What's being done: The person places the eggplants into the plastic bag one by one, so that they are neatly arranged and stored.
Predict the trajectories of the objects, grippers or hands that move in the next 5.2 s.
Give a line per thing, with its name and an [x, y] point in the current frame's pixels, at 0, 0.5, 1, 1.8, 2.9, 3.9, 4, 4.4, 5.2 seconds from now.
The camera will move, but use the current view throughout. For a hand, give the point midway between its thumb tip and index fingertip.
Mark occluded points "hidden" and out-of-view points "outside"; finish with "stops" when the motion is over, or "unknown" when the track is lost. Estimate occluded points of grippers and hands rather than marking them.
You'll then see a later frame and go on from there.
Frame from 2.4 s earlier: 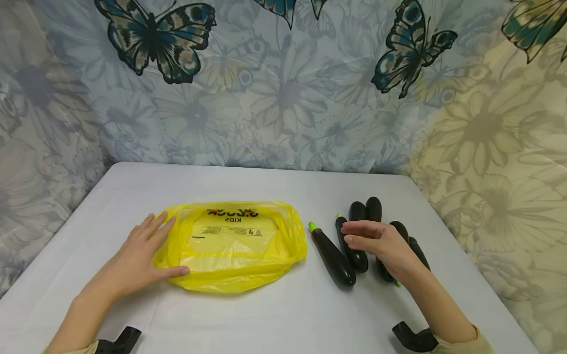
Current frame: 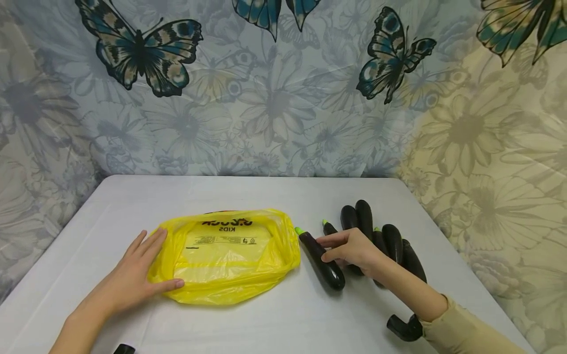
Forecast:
dark purple eggplant: [322, 262] [326, 251] [328, 242] [314, 239] [226, 265] [194, 261] [193, 258] [193, 257] [187, 266]
right hand: [327, 251] [332, 240] [337, 233] [325, 229] [233, 252] [201, 248] [199, 246] [200, 248] [196, 261]

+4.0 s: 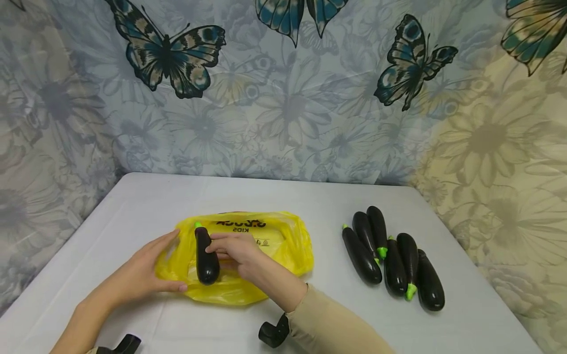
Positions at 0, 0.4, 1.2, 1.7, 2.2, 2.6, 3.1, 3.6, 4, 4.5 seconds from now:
right hand: [213, 245] [214, 247] [209, 260] [208, 257] [210, 257] [210, 258] [226, 252] [248, 242] [262, 236] [281, 235]

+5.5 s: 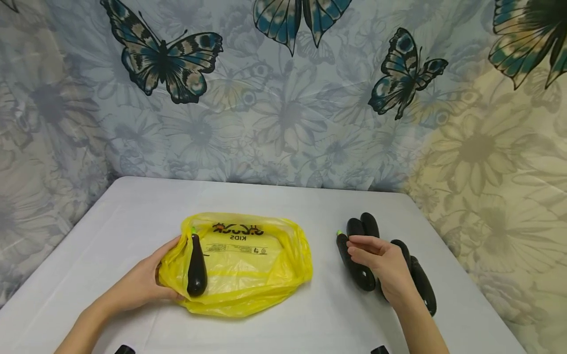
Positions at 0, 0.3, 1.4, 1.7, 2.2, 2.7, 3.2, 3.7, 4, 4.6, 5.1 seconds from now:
dark purple eggplant: [354, 264] [354, 264] [349, 264] [349, 264] [345, 262] [340, 262] [338, 262] [338, 261] [340, 260] [345, 254] [352, 247]
right hand: [357, 245] [366, 248] [360, 262] [359, 262] [358, 262] [352, 266] [351, 266] [354, 265] [355, 263] [363, 251] [378, 242]

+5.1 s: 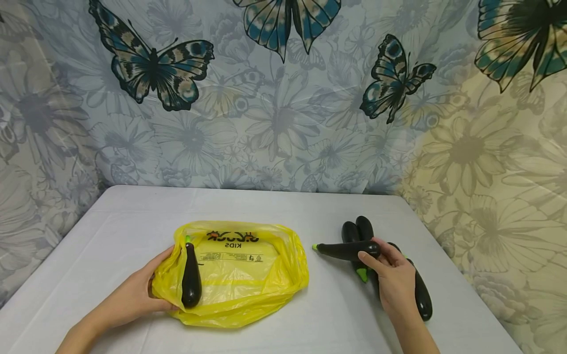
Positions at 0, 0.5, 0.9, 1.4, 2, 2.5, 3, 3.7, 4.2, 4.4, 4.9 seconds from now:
dark purple eggplant: [347, 252] [346, 252] [347, 252] [347, 253] [351, 252] [352, 252] [350, 253] [350, 253] [345, 251] [335, 252] [308, 247]
right hand: [373, 246] [375, 246] [376, 244] [377, 244] [382, 243] [384, 243] [380, 244] [381, 243] [377, 240] [367, 239] [338, 233]

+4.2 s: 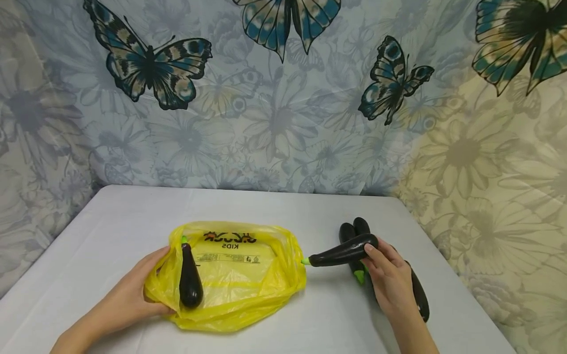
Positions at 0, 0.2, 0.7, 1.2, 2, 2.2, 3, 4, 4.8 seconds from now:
dark purple eggplant: [344, 253] [334, 254] [306, 249] [277, 246] [238, 247] [229, 252] [216, 265] [206, 272] [196, 273]
right hand: [375, 242] [366, 241] [337, 234] [304, 226] [252, 223] [243, 226] [228, 236] [217, 264] [209, 273]

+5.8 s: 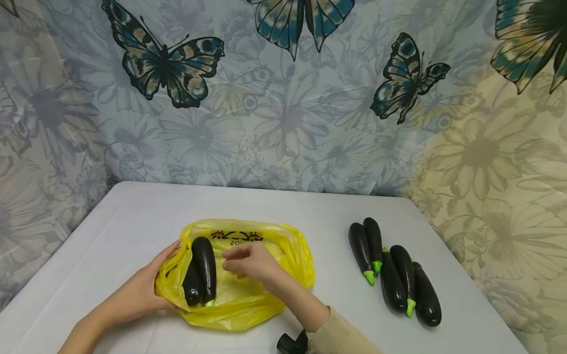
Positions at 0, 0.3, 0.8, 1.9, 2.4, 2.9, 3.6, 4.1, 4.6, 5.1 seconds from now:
dark purple eggplant: [360, 249] [360, 249] [360, 249] [360, 249] [360, 249] [360, 249] [352, 246] [351, 245] [352, 246] [342, 253]
right hand: [229, 262] [249, 247] [272, 239] [357, 248] [378, 250] [378, 252] [362, 255] [374, 232] [362, 235] [354, 244]

